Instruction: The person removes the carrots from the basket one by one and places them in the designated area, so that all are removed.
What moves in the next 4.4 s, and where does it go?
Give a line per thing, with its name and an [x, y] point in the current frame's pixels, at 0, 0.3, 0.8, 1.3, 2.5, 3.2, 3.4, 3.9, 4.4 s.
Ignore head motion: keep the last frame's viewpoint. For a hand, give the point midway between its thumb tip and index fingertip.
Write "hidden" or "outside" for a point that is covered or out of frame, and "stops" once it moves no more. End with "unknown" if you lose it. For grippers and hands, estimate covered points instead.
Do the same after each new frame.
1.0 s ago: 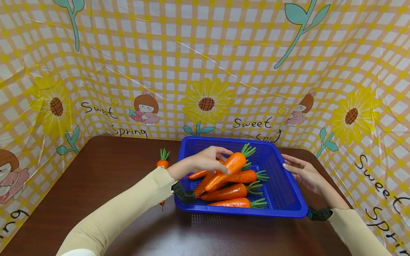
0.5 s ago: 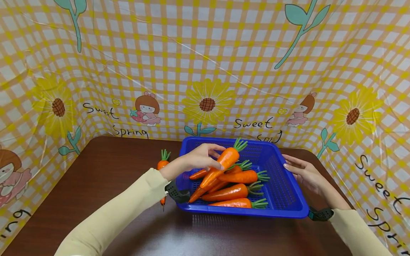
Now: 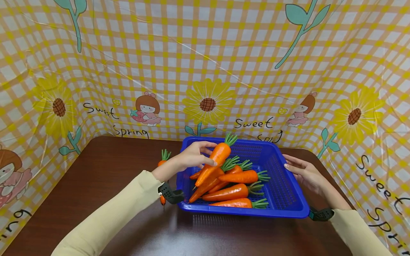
orange carrot with green top: [214, 162] [208, 162] [198, 159] [187, 158] [164, 163] [153, 170] [150, 173] [148, 178] [149, 179]
left hand: [228, 155] [222, 154] [213, 150] [200, 148] [174, 153] [163, 160] [161, 163] [160, 169] [161, 170]

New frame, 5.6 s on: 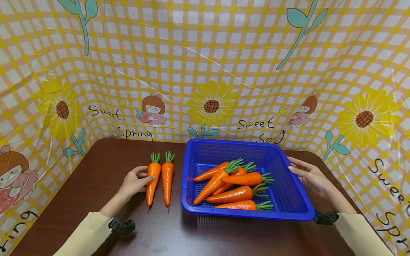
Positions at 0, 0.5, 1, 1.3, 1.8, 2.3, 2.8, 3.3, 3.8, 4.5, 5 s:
orange carrot with green top: [152, 181] [155, 182] [157, 185] [160, 186] stops
left hand: [163, 172] [164, 171] [165, 171] [165, 171] [163, 171] [162, 169] [165, 164] [169, 158] [176, 154] [189, 147] [200, 145]

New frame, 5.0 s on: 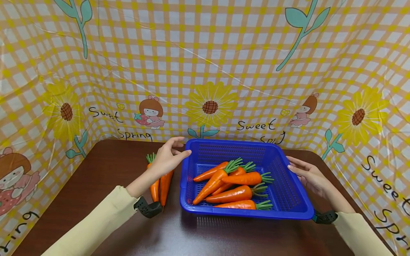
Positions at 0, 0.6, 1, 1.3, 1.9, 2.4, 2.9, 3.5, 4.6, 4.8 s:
left hand: [199, 145] [212, 144] [220, 145] [227, 145] [239, 148] [239, 153] [234, 159] [232, 169] [230, 177] [230, 177]

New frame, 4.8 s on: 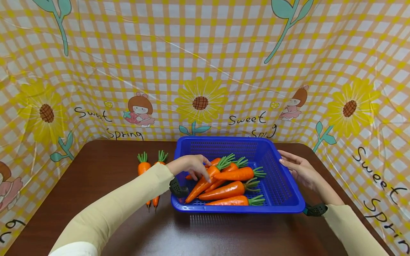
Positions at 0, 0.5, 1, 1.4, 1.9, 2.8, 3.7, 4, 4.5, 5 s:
orange carrot with green top: [204, 182] [204, 182] [204, 183] [204, 183] [204, 181] [204, 177] [205, 172] [206, 170] [204, 167] [202, 164]
left hand: [222, 173] [222, 174] [222, 176] [223, 175] [222, 174] [221, 170] [221, 162] [221, 160] [219, 156] [216, 152]

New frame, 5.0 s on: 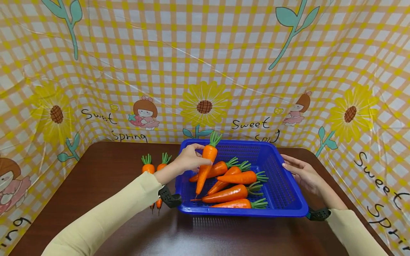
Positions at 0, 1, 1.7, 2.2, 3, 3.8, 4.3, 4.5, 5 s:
orange carrot with green top: [206, 166] [190, 162] [182, 157] [171, 158] [154, 166] [141, 179] [137, 182] [136, 183] [132, 185]
left hand: [220, 155] [204, 148] [194, 144] [182, 145] [165, 151] [153, 165] [149, 169] [148, 170] [143, 173]

